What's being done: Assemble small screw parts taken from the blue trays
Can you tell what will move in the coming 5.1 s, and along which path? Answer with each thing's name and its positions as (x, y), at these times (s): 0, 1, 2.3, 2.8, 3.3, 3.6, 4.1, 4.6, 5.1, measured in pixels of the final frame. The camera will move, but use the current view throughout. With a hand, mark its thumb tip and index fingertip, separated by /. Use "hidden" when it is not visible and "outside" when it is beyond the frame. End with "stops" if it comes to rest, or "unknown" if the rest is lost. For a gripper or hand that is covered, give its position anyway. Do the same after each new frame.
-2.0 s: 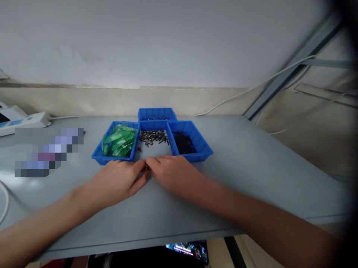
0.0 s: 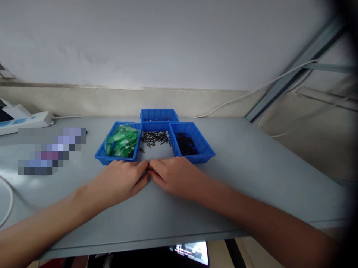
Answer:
left hand: (146, 173)/(141, 174) (148, 173)/(141, 173) (147, 174)/(142, 177) (147, 174)/(141, 176) (147, 170)/(140, 173) (148, 172)/(142, 171) (149, 171)/(144, 166) (148, 172)/(143, 171) (145, 172)/(139, 173)

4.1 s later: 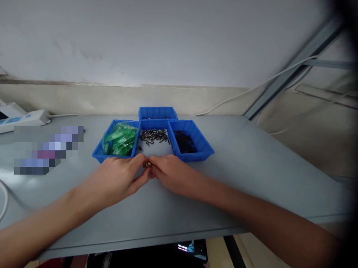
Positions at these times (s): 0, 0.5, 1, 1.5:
left hand: (147, 169)/(143, 165) (147, 170)/(141, 169) (143, 170)/(138, 172) (145, 171)/(138, 173)

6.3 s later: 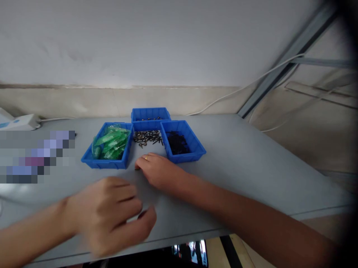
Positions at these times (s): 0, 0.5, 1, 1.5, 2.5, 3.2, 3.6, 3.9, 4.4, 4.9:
right hand: (144, 169)/(139, 173) (148, 166)/(143, 171) (146, 167)/(144, 169) (146, 167)/(144, 171) (149, 174)/(149, 177) stops

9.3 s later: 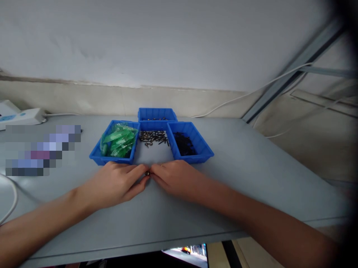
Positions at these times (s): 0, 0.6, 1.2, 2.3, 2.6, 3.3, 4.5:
left hand: (145, 178)/(145, 175) (145, 178)/(140, 177) (146, 179)/(139, 180) (145, 179)/(140, 178) (145, 178)/(144, 173) (145, 180)/(146, 175) (144, 177)/(137, 181)

